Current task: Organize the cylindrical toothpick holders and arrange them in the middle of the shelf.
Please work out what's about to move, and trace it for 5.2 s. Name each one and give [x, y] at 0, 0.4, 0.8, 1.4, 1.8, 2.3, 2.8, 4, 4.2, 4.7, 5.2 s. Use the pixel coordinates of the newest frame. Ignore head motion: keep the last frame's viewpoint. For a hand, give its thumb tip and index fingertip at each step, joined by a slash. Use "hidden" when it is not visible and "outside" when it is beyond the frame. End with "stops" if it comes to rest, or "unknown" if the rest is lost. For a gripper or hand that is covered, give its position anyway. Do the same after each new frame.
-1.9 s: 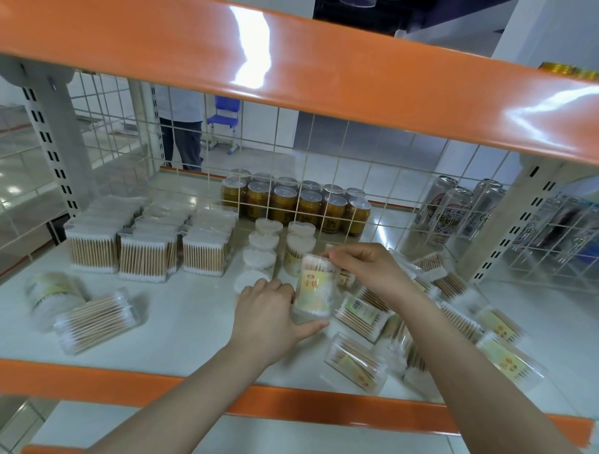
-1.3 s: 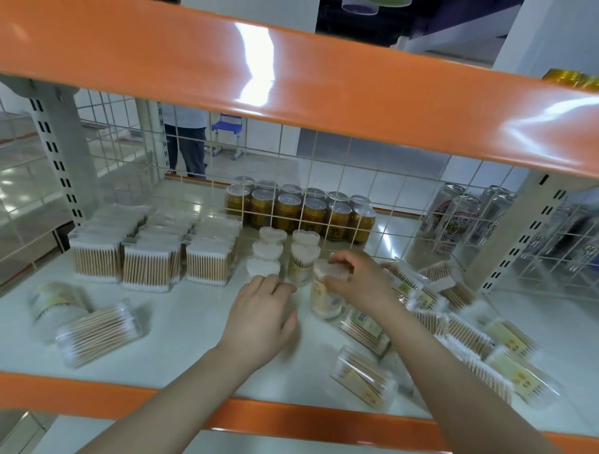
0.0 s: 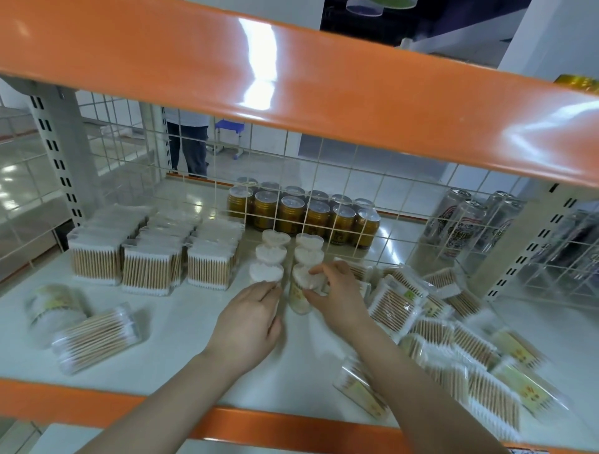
clear heart-lidded holder of sticks: [361, 390] [361, 390] [361, 390] [354, 389] [328, 376] [336, 352] [338, 336] [335, 323] [332, 324] stops
left hand: [276, 322]/[278, 305] [295, 329]/[298, 318] [313, 366]/[320, 360] [305, 369]/[312, 347] [285, 361]/[292, 341] [320, 369]/[312, 306] [337, 359]/[328, 306] [351, 352]/[317, 318] [349, 352]/[310, 310] [347, 353]/[314, 302] [270, 338]/[281, 300]
right hand: [304, 289]/[310, 269] [342, 299]/[339, 284] [362, 349]/[359, 332] [359, 405]/[349, 359] [333, 395]/[326, 352] [339, 350]/[341, 321] [341, 319]/[340, 298] [346, 281]/[338, 289] [345, 284]/[336, 286] [346, 299]/[342, 289] [329, 315]/[334, 299]

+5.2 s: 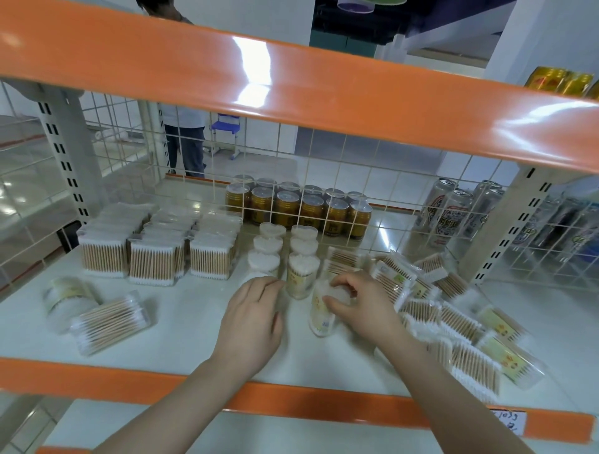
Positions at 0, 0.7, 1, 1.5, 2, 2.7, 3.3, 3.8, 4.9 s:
clear heart-lidded holder of sticks: [327, 308] [321, 317] [315, 316] [301, 303] [300, 301] [304, 308] stops
left hand: [269, 319]/[279, 284] [259, 325]/[268, 292] [259, 324]/[268, 292] [256, 326]/[269, 293] [262, 307]/[273, 294] [291, 285]/[295, 279] [299, 275]/[301, 277] [306, 269]/[304, 279] [307, 269]/[304, 281]
right hand: [323, 296]/[328, 282] [331, 313]/[326, 285] [316, 316]/[321, 298] [304, 301]/[309, 284] [304, 301]/[307, 283] [361, 269]/[359, 256] [354, 257]/[355, 252] [350, 254]/[350, 253] [338, 262]/[340, 265]

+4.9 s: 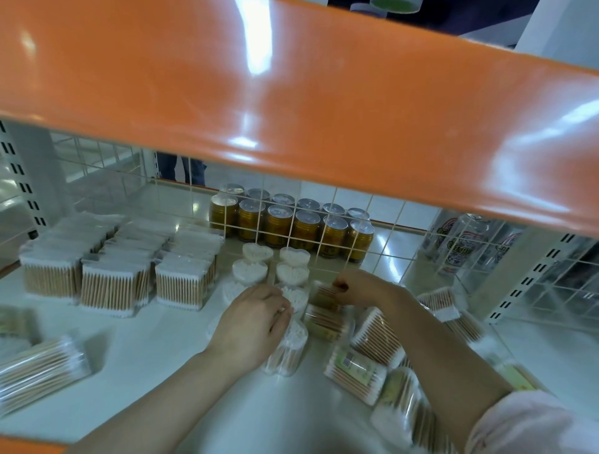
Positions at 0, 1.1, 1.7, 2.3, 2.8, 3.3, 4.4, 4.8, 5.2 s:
clear heart-lidded holder of sticks: [328, 296] [342, 295] [337, 313] [352, 312] [353, 327] [357, 331] [342, 284] [330, 281] [328, 279]
left hand: [289, 311]/[287, 323] [316, 308]/[316, 258] [332, 319]/[322, 272] [348, 340]/[321, 309] [356, 354]/[315, 338] [359, 357]/[320, 328] [296, 311]/[293, 316] [294, 310]/[286, 322] [295, 312]/[287, 324]
right hand: [331, 294]/[334, 297] [351, 294]/[347, 285] [352, 294]/[346, 287] [367, 273]/[357, 270] [348, 269]/[343, 283] [359, 284]/[351, 279] [336, 276]/[344, 254] [324, 274]/[334, 255] [324, 273]/[331, 257]

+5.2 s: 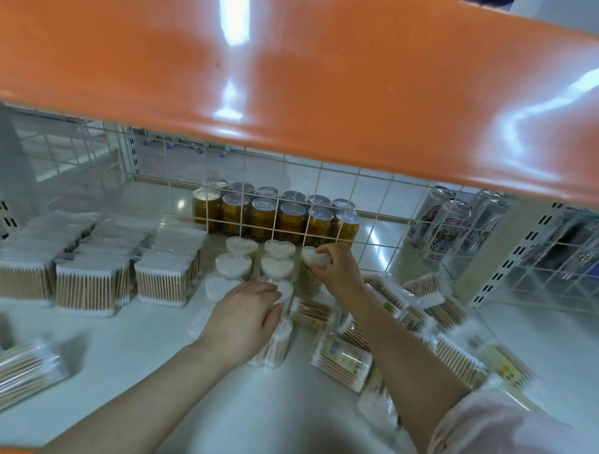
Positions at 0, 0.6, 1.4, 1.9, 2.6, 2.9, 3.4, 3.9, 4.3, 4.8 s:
clear heart-lidded holder of sticks: [313, 315] [313, 315] [312, 308] [331, 285] [325, 311] [319, 305] [320, 306] [324, 312] stops
left hand: [279, 304]/[272, 317] [279, 304]/[277, 306] [275, 318]/[280, 321] [280, 314]/[280, 303] [312, 309]/[313, 261] [310, 317]/[298, 271] [318, 323]/[293, 299] [323, 342]/[298, 326] [324, 340]/[291, 316] [328, 344]/[294, 307]
right hand: [310, 264]/[316, 248] [317, 270]/[320, 256] [315, 301]/[324, 308] [331, 282]/[331, 270] [325, 302]/[322, 286] [336, 286]/[326, 276] [340, 269]/[331, 264] [327, 257]/[333, 278] [322, 264]/[322, 276] [334, 281]/[324, 266]

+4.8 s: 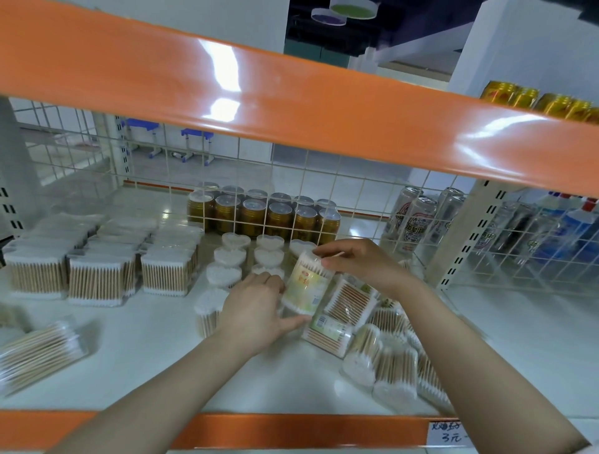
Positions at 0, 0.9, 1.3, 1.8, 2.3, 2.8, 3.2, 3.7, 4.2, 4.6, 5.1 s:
clear heart-lidded holder of sticks: [308, 284] [305, 274] [303, 275] [297, 268] [296, 268] [299, 279] stops
clear heart-lidded holder of sticks: [328, 335] [328, 335] [328, 335] [328, 335] [328, 335] [328, 335] [328, 335] [307, 338] [306, 332] [334, 317] [333, 315]
left hand: [315, 311]/[286, 285] [281, 290]/[278, 274] [274, 302]/[270, 308] [276, 291]/[273, 286] [279, 293]/[277, 279] [278, 306]/[277, 304] [271, 335]/[274, 331] [278, 332]/[282, 329] [276, 338]/[282, 330] [282, 338]/[282, 306] [305, 339]/[295, 286]
right hand: [318, 259]/[310, 249] [305, 270]/[310, 251] [303, 276]/[307, 258] [297, 275]/[307, 262] [295, 271]/[306, 258] [320, 288]/[318, 277] [328, 321]/[342, 322] [315, 344]/[309, 314] [315, 347]/[317, 310] [341, 325]/[333, 285] [345, 321]/[323, 279]

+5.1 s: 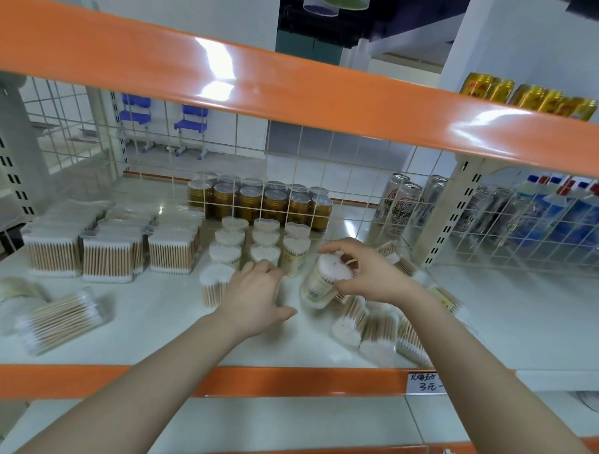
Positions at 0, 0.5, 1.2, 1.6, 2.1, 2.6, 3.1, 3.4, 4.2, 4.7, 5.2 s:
clear heart-lidded holder of sticks: [324, 281] [313, 277] [305, 270] [294, 273] [294, 275] [306, 281] [314, 276] [304, 273] [300, 270] [295, 265] [299, 263]
left hand: [300, 302]/[290, 259] [307, 305]/[293, 267] [316, 300]/[282, 294] [312, 301]/[279, 283] [309, 302]/[275, 279] [319, 308]/[287, 284] [275, 295]/[276, 277] [268, 290]/[272, 286] [267, 300]/[272, 290] [272, 276]/[280, 257] [288, 283]/[293, 284]
right hand: [334, 285]/[314, 250] [331, 283]/[305, 244] [322, 255]/[312, 239] [318, 259]/[307, 241] [318, 260]/[306, 246] [320, 265]/[320, 258] [315, 268]/[318, 254] [303, 269]/[307, 255] [300, 275]/[304, 257] [295, 269]/[300, 252] [337, 268]/[331, 252]

